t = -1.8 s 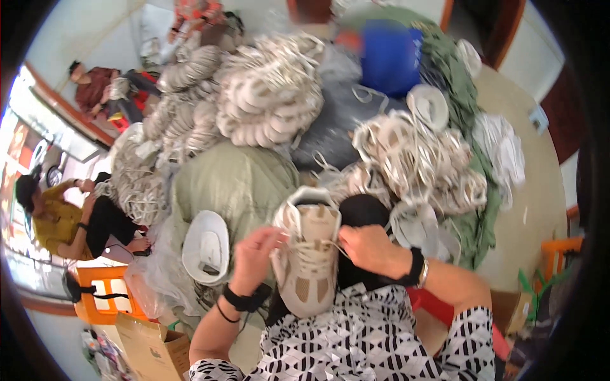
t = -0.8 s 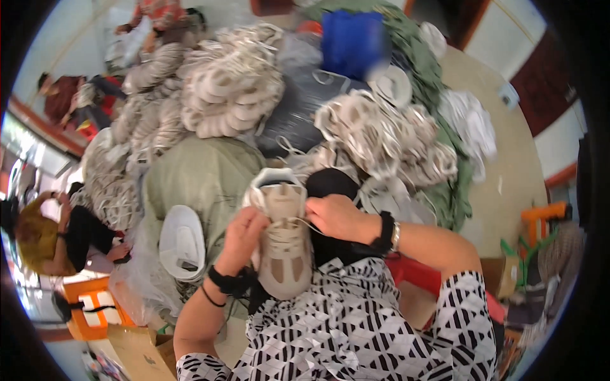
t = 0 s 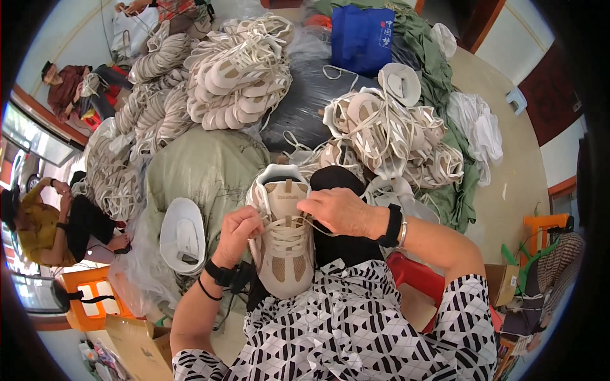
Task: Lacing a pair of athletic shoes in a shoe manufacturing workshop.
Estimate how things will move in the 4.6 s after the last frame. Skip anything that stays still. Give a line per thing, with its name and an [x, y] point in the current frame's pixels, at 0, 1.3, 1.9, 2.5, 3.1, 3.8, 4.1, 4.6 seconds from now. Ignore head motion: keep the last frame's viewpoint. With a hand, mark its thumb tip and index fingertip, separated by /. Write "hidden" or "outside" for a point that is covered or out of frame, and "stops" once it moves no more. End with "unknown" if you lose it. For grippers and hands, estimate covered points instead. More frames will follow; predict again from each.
beige and white sneaker upper: [283, 231] [287, 233] [296, 231] [292, 231] [292, 225] [300, 209] [296, 222] [296, 229]
cream shoelace: [286, 231] [285, 232] [296, 230] [307, 219] [300, 224] [304, 217] [303, 222] [303, 225]
left hand: [258, 220]/[260, 231] [273, 216]/[270, 207] [294, 186]/[293, 185] [291, 196]/[292, 181] [290, 184]/[289, 174] [293, 187]/[300, 178] [293, 187]/[299, 177] [290, 192]/[299, 187]
right hand: [314, 215]/[311, 212] [308, 212]/[310, 212] [307, 187]/[312, 199] [330, 136]/[326, 141] [313, 195]/[313, 190] [314, 193]/[315, 190] [312, 190]/[311, 183] [312, 192]/[315, 191]

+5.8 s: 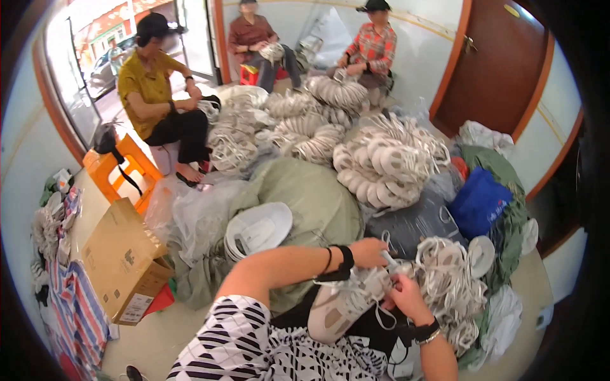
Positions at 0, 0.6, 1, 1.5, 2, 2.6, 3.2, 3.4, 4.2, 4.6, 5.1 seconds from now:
beige and white sneaker upper: [351, 301] [364, 284] [364, 284] [365, 286] [358, 290] stops
cream shoelace: [365, 297] [357, 291] [373, 295] [373, 295] [385, 287] [386, 288] [386, 293] [386, 293] [383, 297] [367, 294] [364, 300]
left hand: [383, 263]/[385, 252] [388, 378]/[389, 374] outside [341, 320]/[367, 313] [342, 315]/[370, 300] [337, 316]/[370, 300] [339, 313]/[370, 299] [340, 313]/[370, 299] [341, 298]/[367, 271] [169, 84]/[135, 68] [205, 185]/[208, 165]
right hand: [387, 290]/[388, 282] [444, 286]/[441, 274] [431, 296]/[427, 287] [403, 303]/[402, 293] [393, 303]/[389, 305] [388, 309]/[385, 307] [385, 310]/[382, 309] [387, 307]/[383, 306] [389, 305]/[386, 305] [394, 301]/[392, 300] [394, 298]/[391, 299]

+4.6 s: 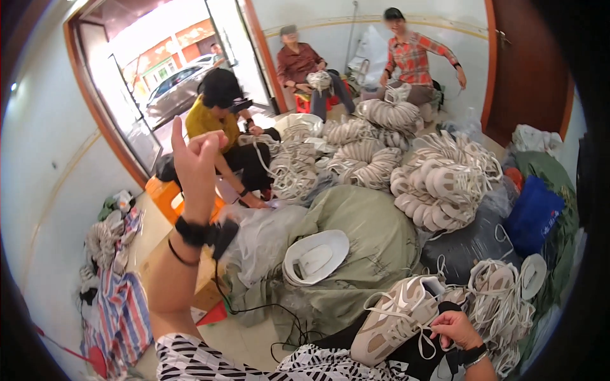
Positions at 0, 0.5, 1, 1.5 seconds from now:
left hand: [213, 136]/[180, 121] [254, 222]/[256, 205] [353, 346]/[360, 332] [359, 355]/[364, 347]

